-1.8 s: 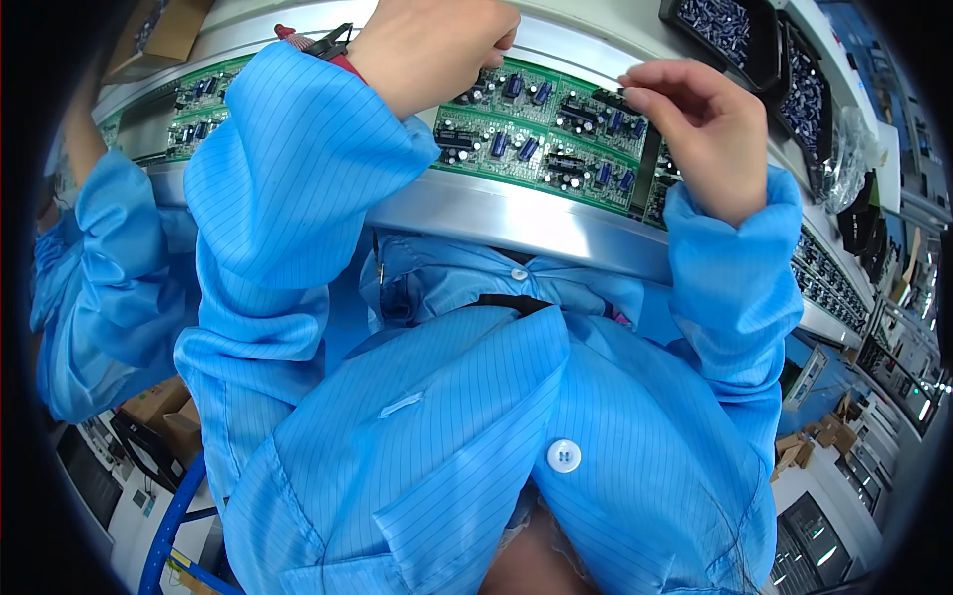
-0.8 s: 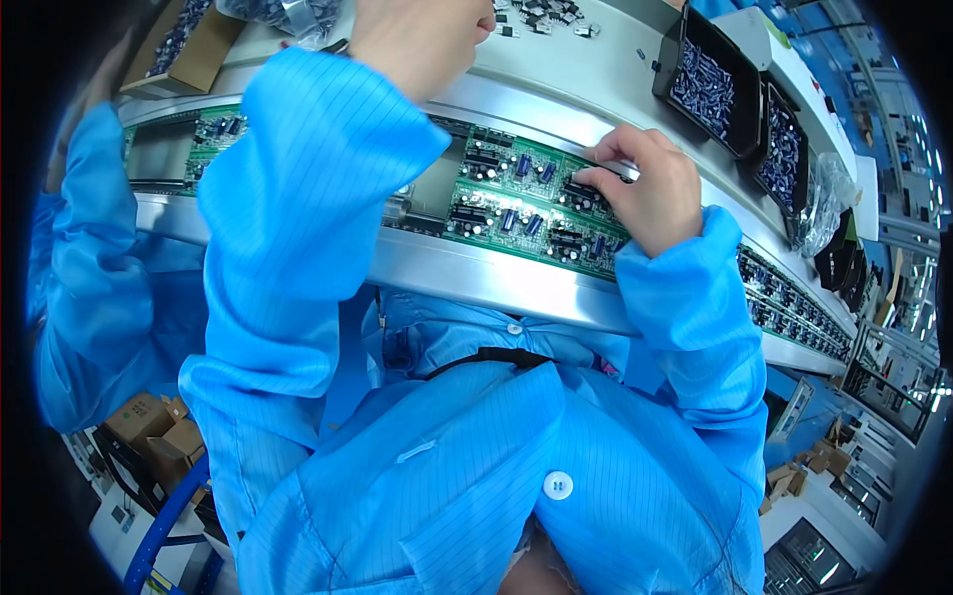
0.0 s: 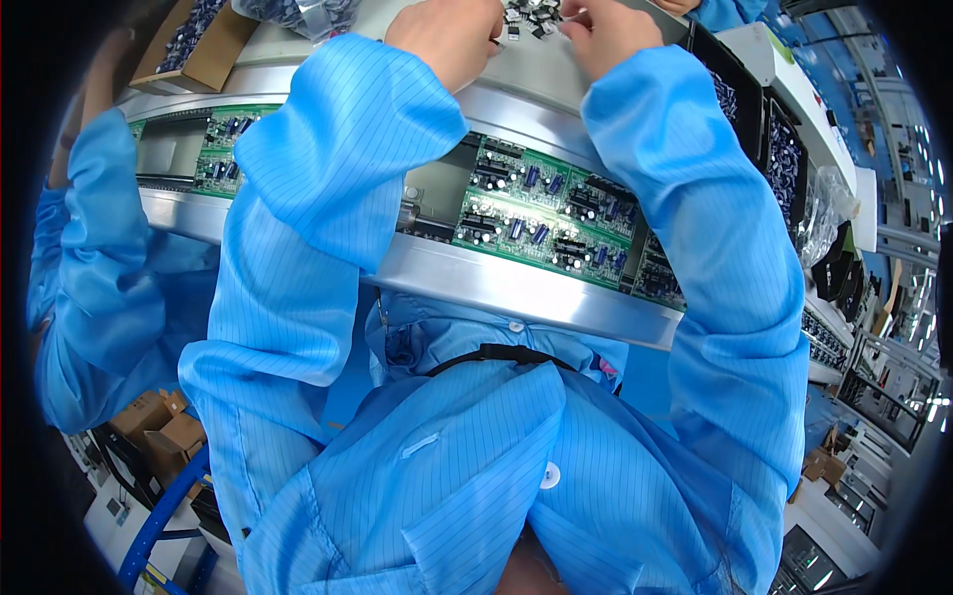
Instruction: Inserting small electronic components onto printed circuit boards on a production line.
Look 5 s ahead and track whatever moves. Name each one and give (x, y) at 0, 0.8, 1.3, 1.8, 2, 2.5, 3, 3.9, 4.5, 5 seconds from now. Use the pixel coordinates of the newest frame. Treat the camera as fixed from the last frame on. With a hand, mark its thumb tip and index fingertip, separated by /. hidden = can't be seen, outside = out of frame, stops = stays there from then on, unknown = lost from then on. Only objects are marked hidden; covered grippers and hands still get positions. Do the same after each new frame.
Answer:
small black electronic component: hidden hidden hidden hidden hidden hidden hidden hidden (637, 76) (602, 123)
small black electronic component: (566, 18) (593, 156) (578, 170) (577, 171) (576, 172) hidden hidden hidden hidden hidden
left hand: (488, 48)/(484, 44) (525, 107)/(541, 99) (532, 133)/(526, 131) (534, 139)/(534, 146) (535, 144)/(534, 151) (515, 147)/(513, 156) (517, 149)/(513, 155) (462, 29)/(461, 32) (489, 32)/(479, 29) (496, 95)/(488, 90)
right hand: (559, 33)/(561, 24) (610, 161)/(608, 152) (597, 161)/(589, 148) (593, 159)/(589, 142) (596, 167)/(592, 155) (637, 163)/(646, 157) (618, 157)/(625, 148) (603, 37)/(594, 24) (629, 71)/(620, 58) (605, 113)/(607, 106)

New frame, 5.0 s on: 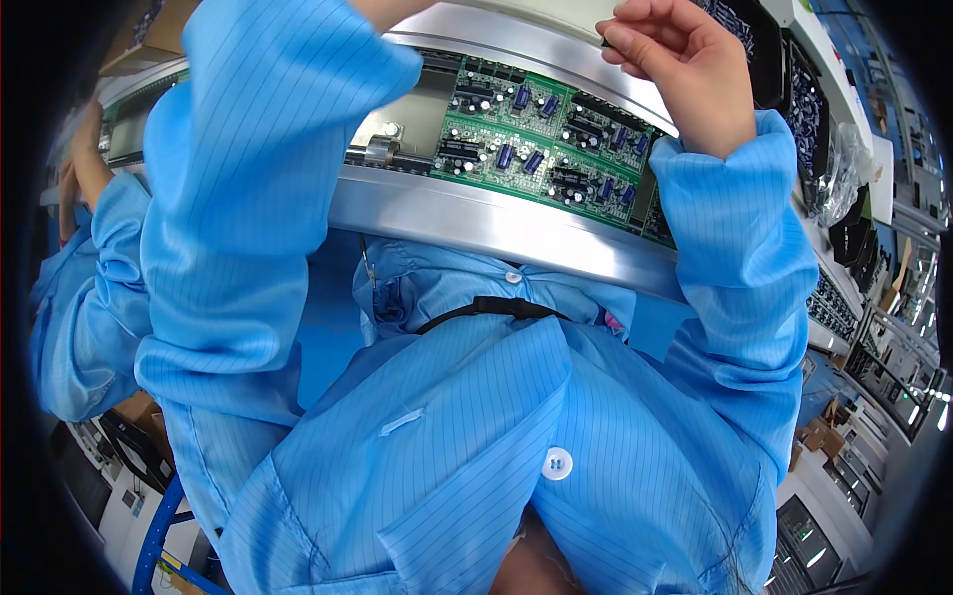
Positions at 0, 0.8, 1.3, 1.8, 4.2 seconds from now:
small black electronic component: (606, 42) (549, 75) (547, 74) (546, 74) (545, 82)
left hand: (480, 16)/(472, 14) (517, 36)/(515, 35) (502, 41)/(499, 40) (489, 41)/(485, 38) unknown
right hand: (608, 30)/(610, 23) (572, 76)/(563, 66) (572, 72)/(568, 67) (575, 75)/(573, 70) (570, 73)/(565, 72)

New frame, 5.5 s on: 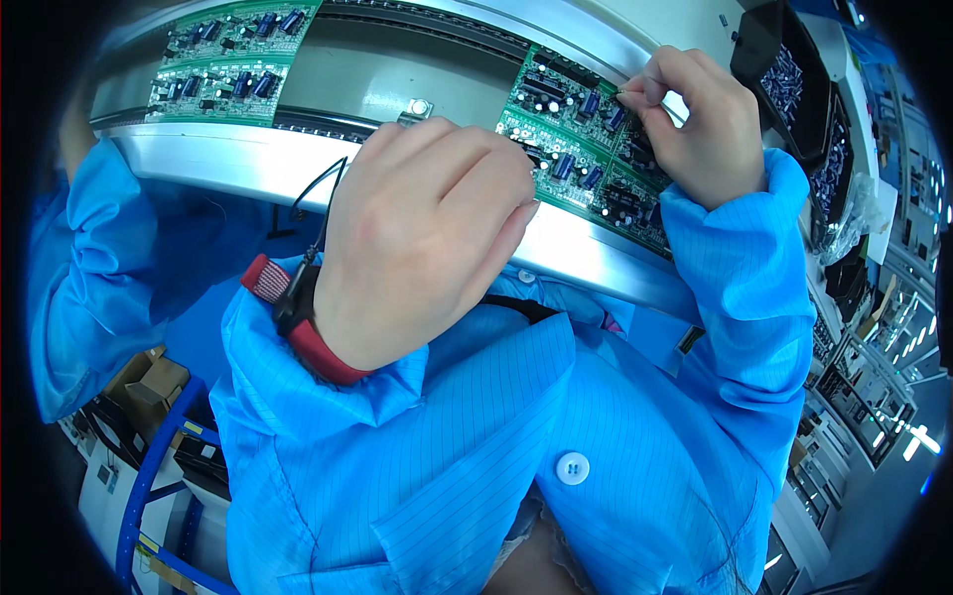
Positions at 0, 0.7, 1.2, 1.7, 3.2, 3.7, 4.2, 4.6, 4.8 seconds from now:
left hand: (501, 199)/(511, 194) (496, 186)/(501, 180) (495, 182)/(504, 176) (499, 184)/(506, 181) (524, 209)/(530, 205) (536, 218)/(539, 213) unknown

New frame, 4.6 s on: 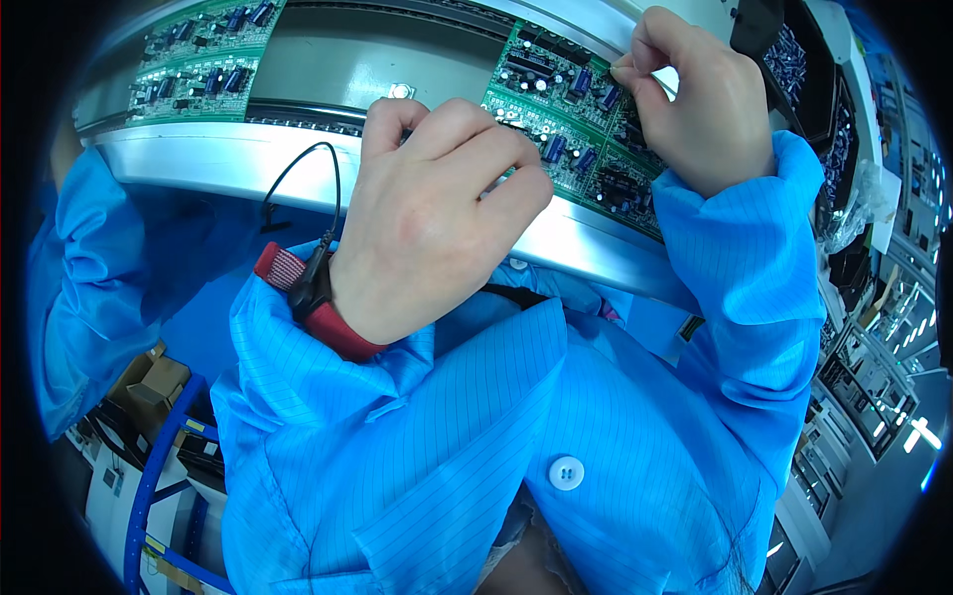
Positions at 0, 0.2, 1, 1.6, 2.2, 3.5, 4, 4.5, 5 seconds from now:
small black electronic component: (612, 73) (610, 70) (617, 70) (703, 59) (691, 78) (625, 88) (621, 91) (616, 91) (634, 90)
left hand: (515, 190)/(520, 189) (515, 189)/(522, 185) (513, 184)/(517, 188) (523, 163)/(543, 146) (576, 113)/(606, 86) (584, 120)/(592, 90) (584, 119)/(589, 89) (585, 125)/(583, 93) (593, 123)/(598, 88)
right hand: (643, 75)/(643, 73) (645, 70)/(644, 69) (634, 73)/(649, 70) (715, 71)/(761, 74) (715, 96)/(769, 90) (657, 109)/(722, 104) (652, 109)/(713, 106) (642, 114)/(710, 111) (667, 106)/(741, 116)

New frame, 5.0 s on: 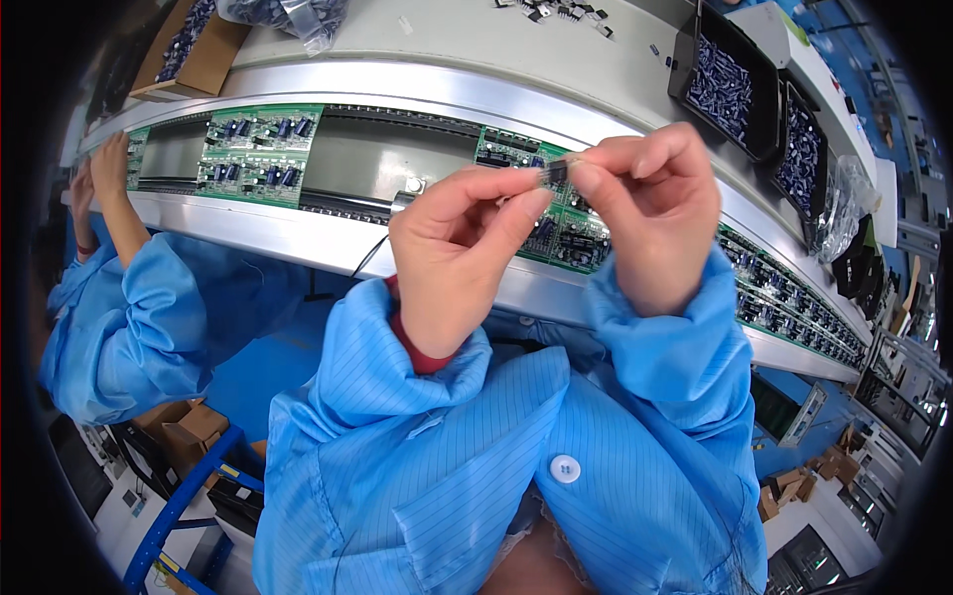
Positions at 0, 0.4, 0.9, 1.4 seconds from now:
small black electronic component: (555, 173) (573, 152) (565, 155) (563, 154)
left hand: (534, 202)/(531, 178) (455, 195)/(460, 176) stops
right hand: (582, 178)/(641, 167) (606, 151)/(602, 139) (595, 151)/(589, 137) (589, 152)/(583, 139)

